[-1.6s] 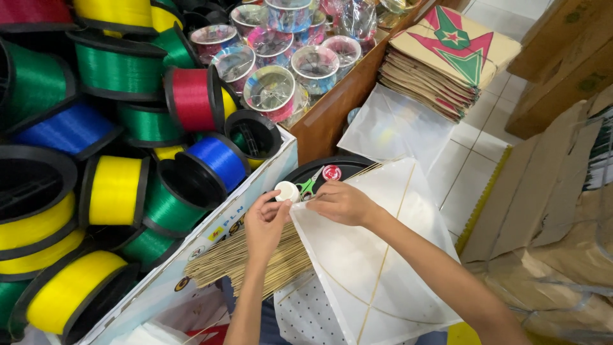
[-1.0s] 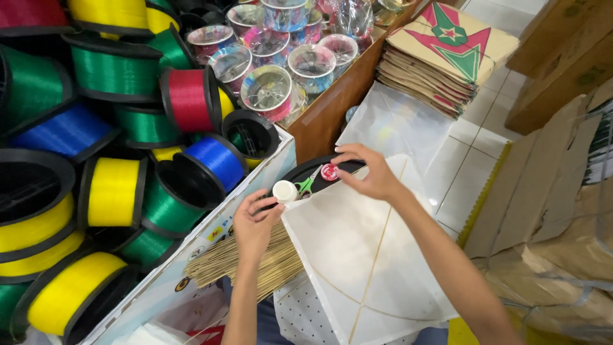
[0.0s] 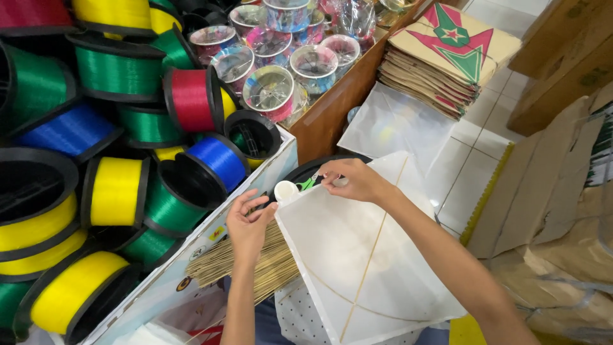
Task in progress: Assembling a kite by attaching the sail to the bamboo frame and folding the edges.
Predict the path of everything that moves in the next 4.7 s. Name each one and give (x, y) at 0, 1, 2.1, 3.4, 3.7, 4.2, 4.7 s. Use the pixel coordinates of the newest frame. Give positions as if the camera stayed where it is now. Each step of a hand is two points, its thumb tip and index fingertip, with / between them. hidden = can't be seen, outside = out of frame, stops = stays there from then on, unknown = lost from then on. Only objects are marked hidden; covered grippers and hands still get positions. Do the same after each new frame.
white translucent kite with bamboo frame: (370, 253) (359, 253) (359, 251) (359, 248) (359, 249) (355, 255) (349, 258)
left hand: (276, 205)/(256, 190) (260, 211)/(240, 195) (258, 210)/(241, 196) stops
right hand: (326, 184)/(320, 176) (394, 146)/(390, 133) (399, 154)/(403, 138) (400, 155)/(402, 138) (400, 154)/(405, 144) (400, 163)/(402, 157) (406, 169)/(402, 159)

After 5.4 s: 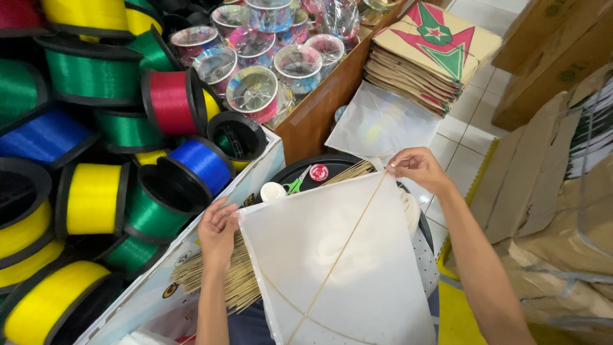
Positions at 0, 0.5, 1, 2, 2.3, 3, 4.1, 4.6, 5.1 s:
white translucent kite with bamboo frame: (335, 263) (334, 264) (339, 258) (344, 252) (343, 252) (343, 252) (350, 249) stops
left hand: (237, 215)/(224, 198) (236, 215)/(224, 197) (240, 213)/(222, 196) (243, 210)/(222, 199) (240, 211)/(220, 200) (238, 212)/(219, 201) (245, 217)/(225, 205) (257, 187)/(252, 176) (355, 146)/(351, 147)
right hand: (391, 171)/(391, 165) (389, 168)/(389, 158) (389, 168)/(393, 143) (387, 158)/(393, 140) (384, 160)/(384, 143) (389, 156)/(393, 144) (383, 155)/(390, 136) (380, 150)/(387, 132) (368, 145)/(376, 128)

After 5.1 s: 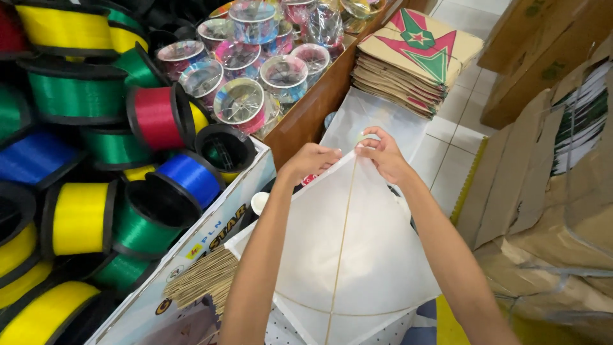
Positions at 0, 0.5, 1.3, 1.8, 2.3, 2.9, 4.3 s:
white translucent kite with bamboo frame: (341, 251) (342, 249) (348, 245) (355, 250) (356, 250) (358, 245) (369, 230)
left hand: (343, 153)/(340, 153) (348, 157)/(350, 152) (330, 177)/(332, 167) (330, 182)/(331, 170) (335, 188)/(329, 162) (305, 190)/(305, 163) (284, 178)/(273, 160)
right hand: (356, 151)/(363, 134) (357, 151)/(365, 134) (365, 147)/(373, 129) (364, 151)/(364, 125) (343, 177)/(334, 148) (357, 169)/(352, 140) (310, 174)/(305, 149)

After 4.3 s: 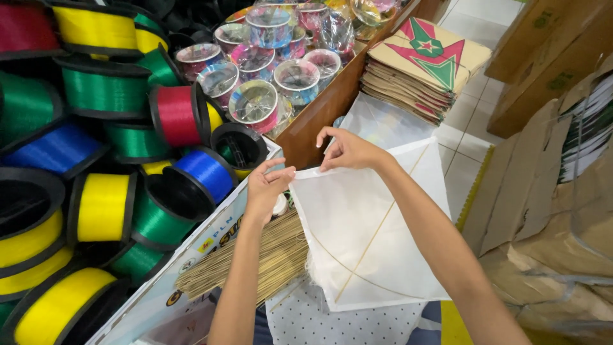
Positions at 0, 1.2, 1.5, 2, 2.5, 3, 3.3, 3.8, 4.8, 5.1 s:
white translucent kite with bamboo frame: (376, 228) (349, 238) (344, 239) (347, 235) (346, 227) (347, 230) (347, 230) (354, 233) (386, 244) (381, 247)
left hand: (295, 175)/(285, 158) (259, 185)/(240, 162) (253, 187)/(230, 165) (248, 193)/(221, 174) (243, 198)/(219, 181) (245, 193)/(224, 187) (248, 192)/(216, 186) (268, 196)/(243, 183) (306, 216)/(290, 189) (301, 217)/(284, 189)
right hand: (321, 172)/(317, 148) (358, 169)/(351, 142) (377, 161)/(372, 136) (391, 147)/(399, 126) (380, 140)/(390, 123) (379, 134)/(391, 121) (382, 134)/(394, 122) (384, 136)/(394, 124) (308, 216)/(295, 190) (319, 209)/(306, 186)

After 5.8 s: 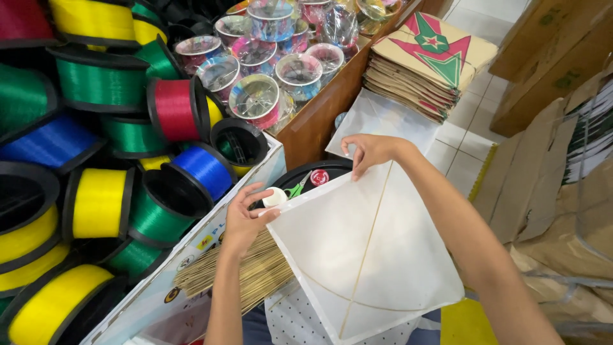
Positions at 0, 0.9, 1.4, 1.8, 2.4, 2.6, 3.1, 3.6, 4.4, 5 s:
white translucent kite with bamboo frame: (367, 247) (348, 238) (348, 238) (347, 235) (343, 230) (350, 229) (367, 225) (376, 212) (375, 217) (374, 219)
left hand: (281, 214)/(262, 183) (254, 218)/(231, 190) (248, 209)/(226, 196) (268, 192)/(254, 182) (337, 146)/(337, 143) (338, 160)/(339, 148) (301, 197)/(303, 181) (281, 194)/(273, 171) (272, 191)/(266, 180) (260, 194)/(253, 183)
right hand: (356, 181)/(348, 157) (372, 140)/(377, 122) (377, 141)/(385, 120) (377, 139)/(385, 120) (365, 133)/(375, 109) (367, 131)/(377, 106) (384, 127)/(396, 101) (405, 121)/(422, 101) (410, 128)/(426, 108) (402, 125)/(416, 104)

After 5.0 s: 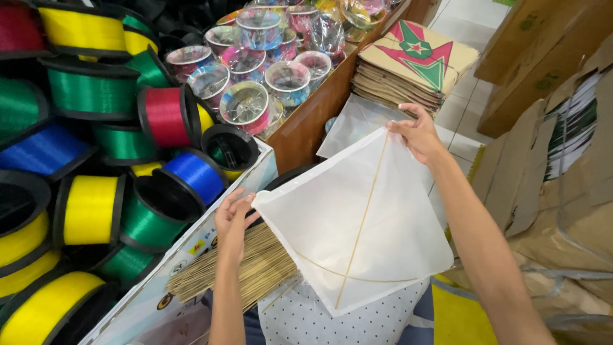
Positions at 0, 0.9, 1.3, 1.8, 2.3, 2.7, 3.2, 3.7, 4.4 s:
white translucent kite with bamboo frame: (364, 220) (337, 223) (340, 223) (346, 219) (347, 231) (368, 244) (366, 257) (364, 231) (361, 229)
left hand: (251, 199)/(245, 189) (270, 282)/(252, 262) (270, 262)/(258, 239) (254, 180)/(269, 177) (253, 218)/(248, 210) (278, 266)/(269, 258) (279, 271)/(269, 266) (278, 258)/(272, 259) (280, 255)/(268, 254)
right hand: (389, 128)/(401, 108) (395, 202)/(427, 186) (402, 198)/(421, 183) (398, 183)/(414, 163) (377, 170)/(376, 146) (374, 174)/(374, 153) (331, 166)/(330, 155) (263, 213)/(262, 199) (259, 216)/(263, 205)

